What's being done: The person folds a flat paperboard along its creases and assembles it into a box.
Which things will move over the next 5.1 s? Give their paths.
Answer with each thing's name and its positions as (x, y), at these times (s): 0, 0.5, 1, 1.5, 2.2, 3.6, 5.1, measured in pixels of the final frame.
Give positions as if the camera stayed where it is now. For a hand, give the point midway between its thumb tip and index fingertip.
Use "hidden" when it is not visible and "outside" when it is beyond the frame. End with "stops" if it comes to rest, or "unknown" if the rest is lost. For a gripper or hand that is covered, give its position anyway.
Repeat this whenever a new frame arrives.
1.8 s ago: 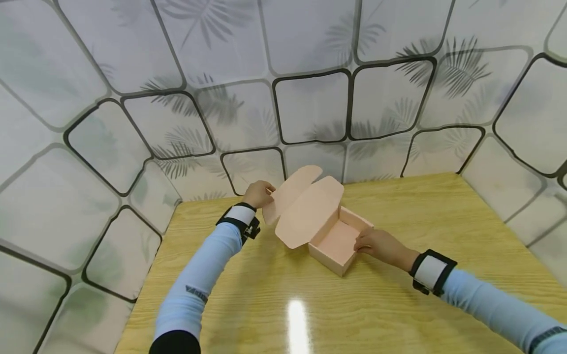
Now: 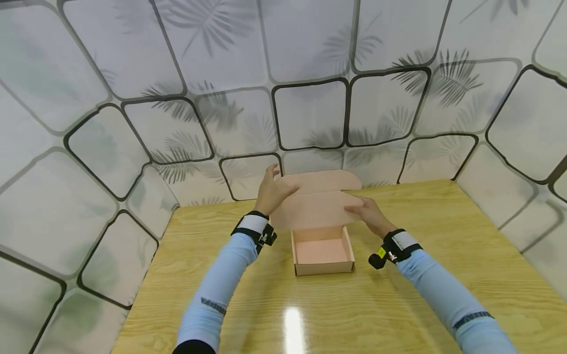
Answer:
pink paperboard box: (319, 225) (319, 226) (320, 227) (321, 228) (323, 235) (326, 242) (327, 260)
left hand: (288, 175) (280, 193) (294, 199) (294, 214) (294, 222) (302, 233) (308, 255)
right hand: (343, 205) (343, 204) (348, 198) (343, 202) (346, 211) (348, 221) (341, 255)

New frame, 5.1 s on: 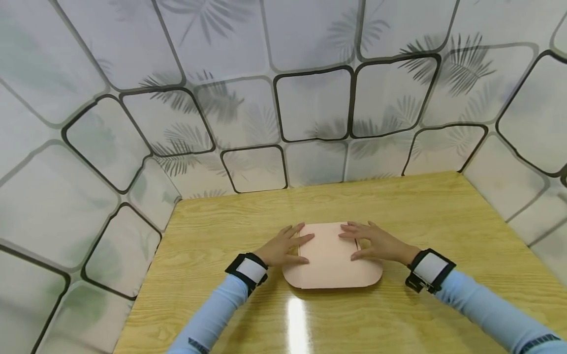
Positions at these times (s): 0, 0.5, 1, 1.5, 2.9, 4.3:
pink paperboard box: (330, 255) (330, 256) (326, 255) (327, 230) stops
left hand: (311, 249) (309, 248) (299, 247) (297, 224) (297, 221) (295, 214)
right hand: (344, 249) (348, 249) (352, 246) (352, 224) (347, 218) (346, 216)

